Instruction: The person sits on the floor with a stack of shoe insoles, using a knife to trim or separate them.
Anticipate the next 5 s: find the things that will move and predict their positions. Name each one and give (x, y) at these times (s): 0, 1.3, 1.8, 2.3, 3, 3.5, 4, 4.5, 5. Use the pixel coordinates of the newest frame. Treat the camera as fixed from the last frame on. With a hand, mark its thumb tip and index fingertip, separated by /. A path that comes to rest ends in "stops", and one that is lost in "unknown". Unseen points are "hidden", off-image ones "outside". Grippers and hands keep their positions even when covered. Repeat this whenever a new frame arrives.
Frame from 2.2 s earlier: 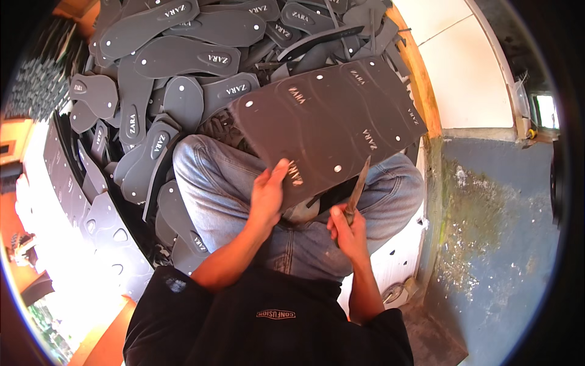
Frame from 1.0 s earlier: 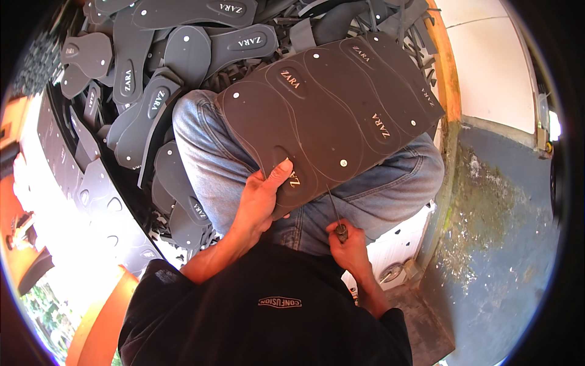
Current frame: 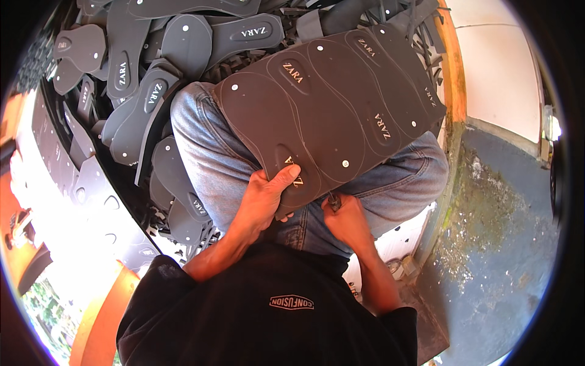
dark sheet of printed insoles: (331, 115) (337, 115) (331, 115) (331, 117) (359, 93) stops
dark ZARA insole: hidden hidden hidden hidden (217, 177) (272, 200) (274, 217) (280, 218) (288, 96)
narrow pointed knife: (334, 199) hidden hidden hidden (267, 85) (333, 137) (334, 198) (365, 103) (396, 127)
left hand: (298, 165)/(299, 175) (314, 168)/(316, 182) (303, 172)/(307, 185) (298, 175)/(304, 191) (243, 228)/(250, 228) (261, 132)/(268, 133) (276, 149)/(275, 159) (298, 166)/(300, 170) (313, 145)/(319, 121)
right hand: (327, 203)/(328, 207) (308, 161)/(314, 144) (312, 140)/(319, 124) (307, 129)/(313, 113) (236, 124)/(237, 126) (300, 171)/(307, 183) (326, 201)/(335, 208) (335, 129)/(332, 148) (349, 143)/(348, 162)

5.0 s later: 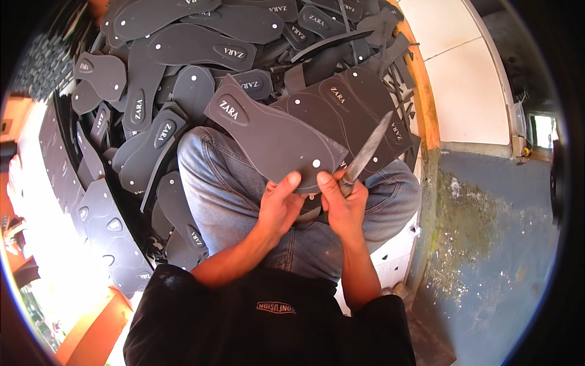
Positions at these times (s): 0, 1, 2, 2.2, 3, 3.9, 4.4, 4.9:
dark ZARA insole: (277, 139) (269, 183) (260, 210) (258, 228) (270, 246) (287, 171) (278, 164) hidden
narrow pointed knife: (364, 157) (329, 221) (323, 209) (320, 221) (303, 181) (343, 228) (343, 188) (356, 194)
left hand: (297, 177)/(302, 159) (279, 216)/(281, 207) (224, 173)/(235, 172) (240, 167)/(240, 175) (281, 191)/(274, 199) (308, 207)/(310, 199) (296, 217)/(295, 206) (255, 156)/(255, 151)
right hand: (325, 174)/(326, 190) (327, 230)/(335, 238) (300, 238)/(305, 243) (301, 237)/(312, 243) (295, 184)/(301, 185) (336, 234)/(341, 245) (331, 200)/(337, 211) (341, 200)/(344, 214)

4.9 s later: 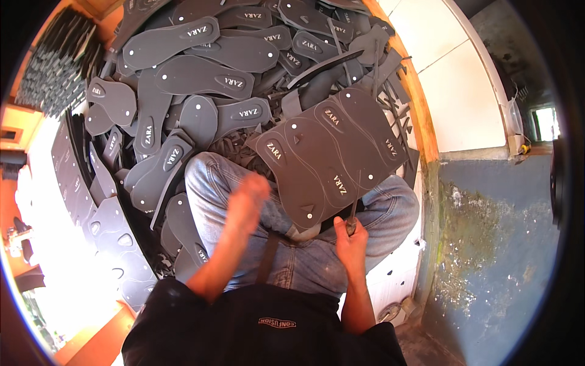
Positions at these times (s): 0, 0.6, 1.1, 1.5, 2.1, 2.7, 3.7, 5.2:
dark sheet of printed insoles: (329, 156) (336, 136) (311, 171) (313, 183) (310, 186) (304, 182) (298, 181) (292, 181)
narrow pointed knife: (354, 212) (396, 227) (379, 229) (335, 260) (330, 264) (324, 257) hidden hidden
left hand: (257, 179)/(258, 174) (264, 190)/(280, 186) (288, 218)/(289, 208) (289, 224)/(290, 216) (289, 232)/(290, 225) (289, 235)/(288, 227) (286, 239)/(286, 226) (283, 242)/(285, 228)
right hand: (339, 219)/(344, 232) (375, 221)/(369, 233) (355, 239)/(352, 248) (325, 272)/(332, 281) (323, 273)/(329, 280) (317, 257)/(320, 263) (305, 239)/(307, 224) (277, 201)/(282, 189)

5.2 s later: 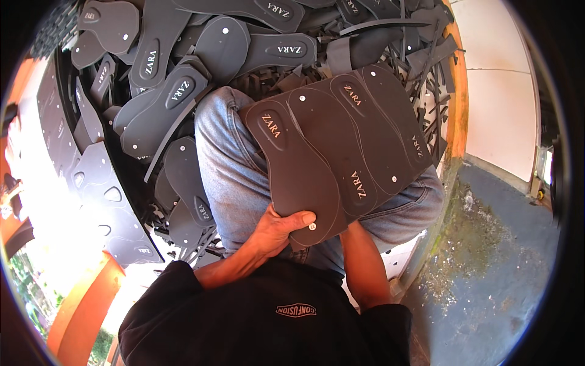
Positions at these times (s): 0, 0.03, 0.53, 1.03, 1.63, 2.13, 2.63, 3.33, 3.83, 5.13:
dark sheet of printed insoles: (338, 148) (338, 148) (365, 131) stops
dark ZARA insole: hidden hidden (293, 178) (232, 208) (278, 229) (293, 238) (317, 128) (313, 159) (281, 169) (306, 232)
narrow pointed knife: hidden hidden (279, 90) (331, 101) (332, 207) (336, 186) (448, 153) (367, 215) (352, 163) (397, 134)
left hand: (310, 216)/(313, 199) (310, 216)/(313, 199) (304, 219)/(309, 203) (185, 205)/(201, 200) (276, 160)/(275, 164) (314, 183)/(302, 179) (325, 165)/(327, 164) (347, 192)/(344, 190) (311, 214)/(311, 206) (317, 154)/(326, 165)
right hand: (302, 161)/(310, 147) (302, 160)/(309, 147) (289, 120)/(297, 116) (306, 142)/(302, 155) (328, 213)/(339, 223) (327, 184)/(338, 189) (400, 154)/(393, 165) (361, 218)/(364, 230) (335, 188)/(334, 198) (358, 169)/(353, 176)

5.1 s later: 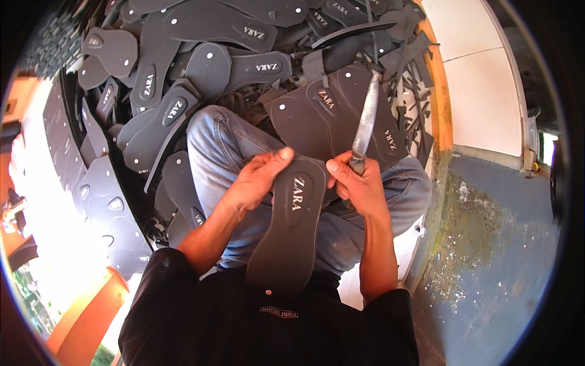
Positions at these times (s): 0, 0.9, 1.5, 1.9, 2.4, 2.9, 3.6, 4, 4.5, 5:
dark ZARA insole: (289, 227) (296, 133) (290, 131) (286, 137) (285, 158) (276, 171) (244, 78) (222, 12) stops
narrow pointed knife: (365, 126) (368, 187) (349, 184) (346, 177) (354, 197) (325, 168) (344, 186) (418, 105) (387, 108) (334, 115)
left hand: (291, 152)/(303, 164) (340, 134)/(343, 148) (334, 134)/(337, 146) (329, 144)/(330, 155) (319, 179)/(319, 181) (308, 203)/(312, 199) (202, 81)/(207, 77) (281, 127)/(278, 123) (291, 124)/(287, 121) (303, 132)/(307, 136)
right hand: (331, 163)/(329, 172) (357, 188)/(362, 209) (342, 187)/(344, 202) (338, 180)/(340, 191) (346, 204)/(350, 216) (329, 191)/(332, 193) (331, 191)/(334, 198) (405, 113)/(410, 118) (417, 126)/(422, 129) (304, 145)/(311, 144)

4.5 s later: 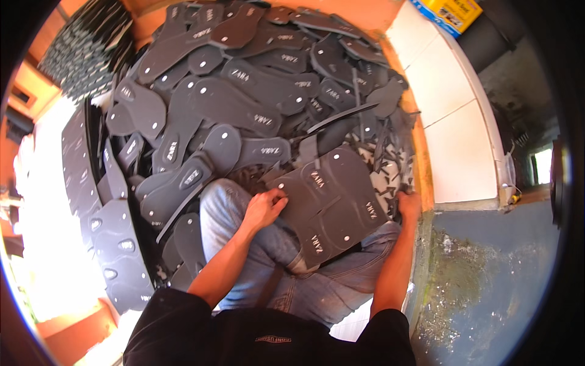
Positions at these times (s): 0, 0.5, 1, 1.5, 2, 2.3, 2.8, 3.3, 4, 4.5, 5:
narrow pointed knife: (370, 182) (322, 193) (305, 218) (321, 212) (318, 210) (311, 211) (322, 210) (321, 216) (330, 215) (334, 219) (325, 223)
broad black-handled knife: hidden (310, 184) (310, 206) (279, 194) (301, 204) (306, 218) (300, 215) (296, 211) (291, 205) (294, 204) (323, 193)
left hand: (288, 200)/(285, 197) (297, 207)/(301, 210) (283, 226)/(279, 241) (267, 222)/(265, 224) (273, 229)/(269, 234) (274, 226)/(270, 218) (276, 227)/(271, 219) (264, 225)/(257, 219) (275, 230)/(274, 238) (281, 230)/(280, 234) (310, 219)/(316, 224)
right hand: (400, 193)/(405, 195) (297, 218)/(303, 217) (315, 237)/(310, 234) (320, 231)/(316, 237) (323, 230)/(320, 232) (327, 229)/(319, 235) (331, 229)/(322, 234) (326, 234)/(317, 241) (332, 232)/(332, 233) (332, 234)/(327, 236) (312, 241)/(317, 235)

